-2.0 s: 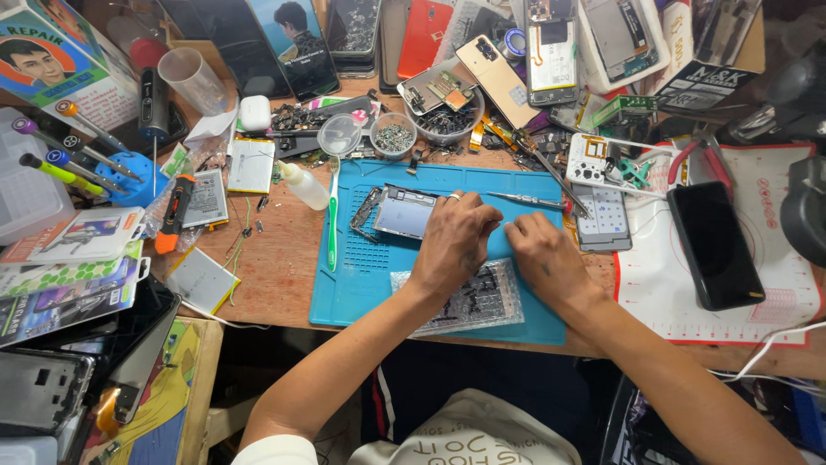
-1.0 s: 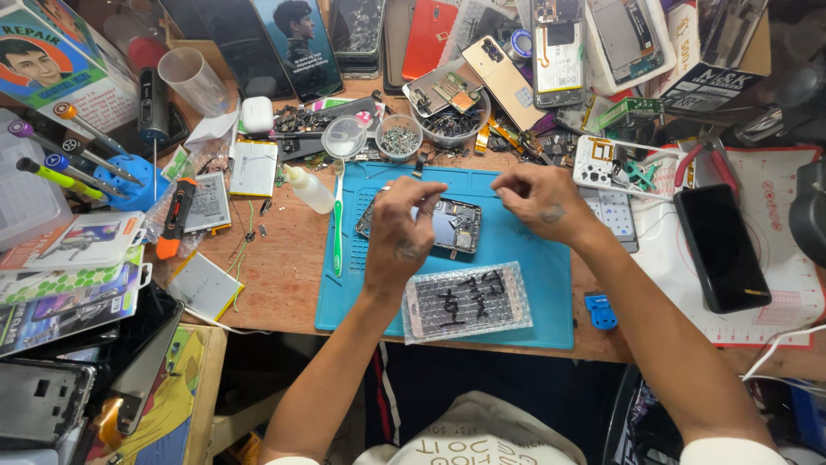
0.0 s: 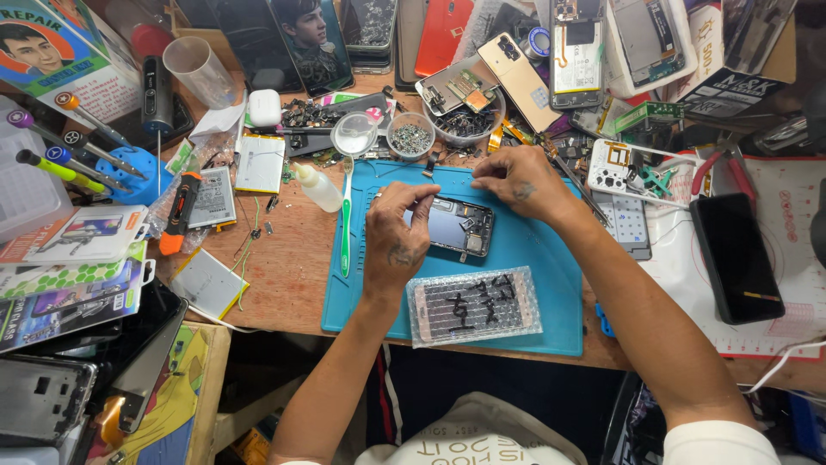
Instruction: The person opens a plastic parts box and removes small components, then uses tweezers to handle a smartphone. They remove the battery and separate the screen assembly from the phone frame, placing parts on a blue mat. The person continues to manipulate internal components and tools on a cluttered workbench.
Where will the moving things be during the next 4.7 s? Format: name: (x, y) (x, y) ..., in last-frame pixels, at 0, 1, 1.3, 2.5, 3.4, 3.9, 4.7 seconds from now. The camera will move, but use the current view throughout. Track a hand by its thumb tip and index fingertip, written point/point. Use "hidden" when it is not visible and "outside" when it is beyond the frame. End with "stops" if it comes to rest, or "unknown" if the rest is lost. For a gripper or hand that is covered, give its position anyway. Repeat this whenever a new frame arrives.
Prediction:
left hand: (433, 196)/(437, 187) (421, 226)/(424, 216) (419, 222)/(422, 215) (426, 228)/(430, 220) (439, 234)/(443, 225) stops
right hand: (478, 184)/(478, 172) (551, 258)/(528, 243) (544, 259)/(536, 252) (474, 179)/(477, 167) (506, 167)/(501, 159) (552, 213)/(552, 200) (526, 212)/(531, 206)

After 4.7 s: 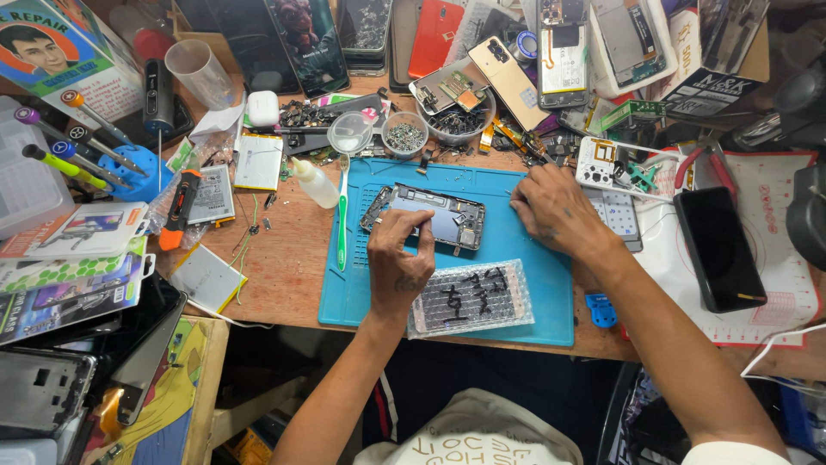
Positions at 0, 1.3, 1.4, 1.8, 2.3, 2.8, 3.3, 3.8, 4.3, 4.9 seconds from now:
left hand: (428, 222)/(432, 214) (421, 220)/(425, 211) (421, 221)/(426, 212) (422, 220)/(427, 212) (417, 218)/(420, 210) (412, 217)/(416, 210) (411, 216)/(416, 208) (411, 217)/(415, 208) (385, 212)/(388, 204) (383, 211)/(385, 202)
right hand: (516, 205)/(521, 200) (523, 201)/(514, 195) (536, 228)/(531, 217) (532, 243)/(532, 234) (523, 234)/(528, 235) (467, 174)/(465, 172) (492, 184)/(488, 176) (518, 234)/(517, 227) (461, 179)/(465, 177) (489, 189)/(482, 184)

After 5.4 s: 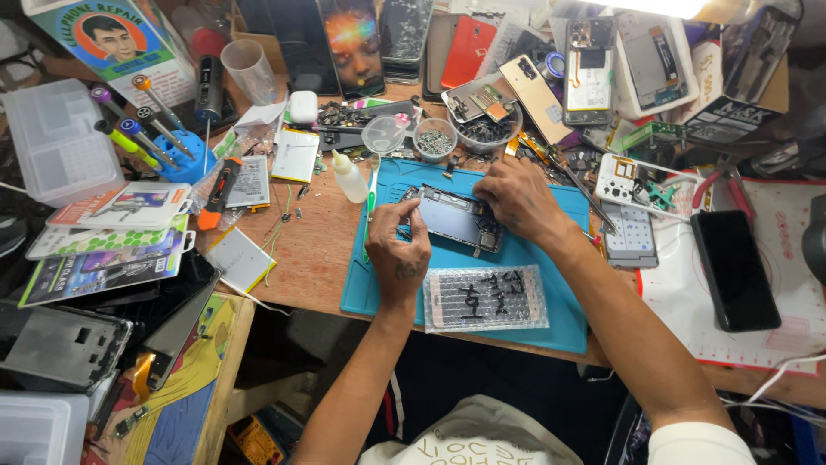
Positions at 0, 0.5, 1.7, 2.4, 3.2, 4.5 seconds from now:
bubble wrap sleeve with handwritten label: (485, 300) (485, 300) (492, 302) (487, 294) (489, 295) (292, 224)
gold Samsung smartphone without back cover: (485, 300) (485, 300) (491, 301) (491, 293) (495, 294) (539, 273)
left hand: (414, 210)/(417, 202) (414, 210)/(417, 202) (497, 286)/(489, 256) (509, 332)/(509, 272) (487, 333)/(489, 253) (323, 255)/(252, 226)
right hand: (480, 197)/(480, 195) (473, 197)/(480, 193) (548, 312)/(555, 281) (545, 298)/(542, 289) (546, 288)/(531, 287) (607, 271)/(590, 245)

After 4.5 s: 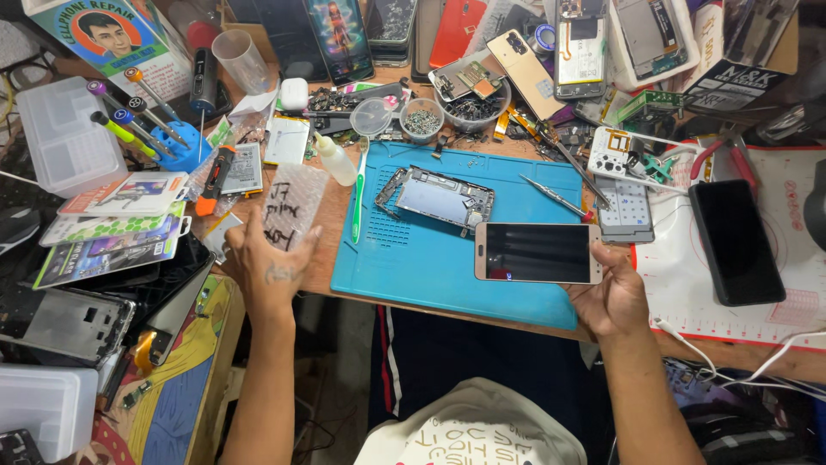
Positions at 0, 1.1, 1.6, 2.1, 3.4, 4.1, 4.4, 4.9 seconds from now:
gold Samsung smartphone without back cover: (538, 253) (532, 261) (499, 251) (476, 265) (462, 255) (461, 256) (463, 257) (471, 255)
left hand: (321, 236)/(254, 208) (528, 298)/(529, 246) (489, 247)/(506, 240) (446, 253)/(485, 237) (432, 248)/(466, 231) (434, 253)/(466, 231) (436, 254)/(468, 232) (470, 258)/(466, 235)
right hand: (600, 247)/(586, 222) (579, 238)/(550, 230) (562, 274)/(542, 251) (518, 265)/(521, 260) (497, 294)/(502, 285) (494, 296)/(500, 287) (494, 288)/(499, 278) (479, 303)/(481, 264)

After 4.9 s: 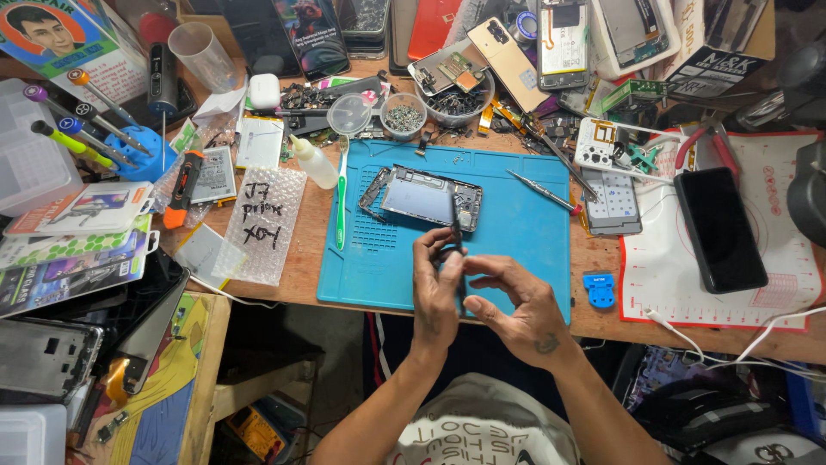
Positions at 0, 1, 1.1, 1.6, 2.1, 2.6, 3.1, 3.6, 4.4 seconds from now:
gold Samsung smartphone without back cover: (457, 252) (457, 263) (456, 264) (463, 256) (464, 261) (446, 262) (447, 275) (438, 266) (433, 266)
long metal tweezers: (567, 164) (567, 164) (567, 164) (567, 164) (567, 164) (567, 164) (569, 162) (578, 179) (523, 272)
left hand: (455, 256)/(450, 231) (432, 262)/(460, 233) (429, 263)/(463, 234) (465, 266)/(435, 228) (474, 281)/(455, 230) (423, 267)/(459, 240) (431, 282)/(464, 252) (413, 269)/(451, 241) (400, 265)/(449, 245)
right hand: (468, 303)/(467, 262) (457, 333)/(467, 281) (460, 330)/(470, 279) (489, 292)/(483, 260) (495, 286)/(481, 268) (542, 239)/(548, 216) (576, 180)/(580, 169) (592, 191)/(599, 188) (518, 275)/(524, 268)

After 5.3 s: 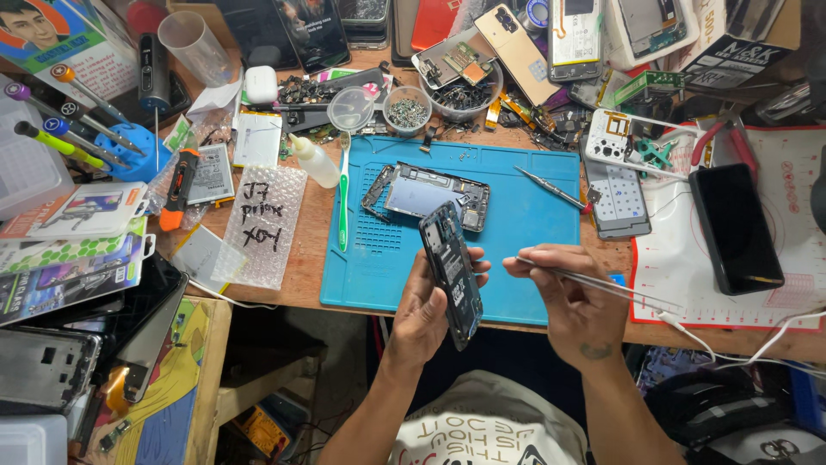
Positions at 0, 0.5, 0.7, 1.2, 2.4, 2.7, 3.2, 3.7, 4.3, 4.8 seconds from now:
gold Samsung smartphone without back cover: (452, 274) (466, 283) (463, 278) (461, 269) (466, 267) (468, 267) (472, 263) (476, 258) stops
long metal tweezers: (596, 282) (546, 308) (542, 304) (536, 307) (553, 269) (554, 269) stops
left hand: (438, 288)/(456, 241) (477, 325)/(462, 235) (485, 329)/(459, 234) (495, 322)/(450, 232) (500, 295)/(435, 229) (499, 294)/(436, 228) (505, 292)/(442, 224) stops
right hand: (536, 272)/(536, 258) (494, 290)/(505, 280) (488, 288)/(499, 280) (480, 288)/(494, 277) (522, 257)/(519, 256) (524, 257)/(522, 256) (530, 252)/(527, 253) stops

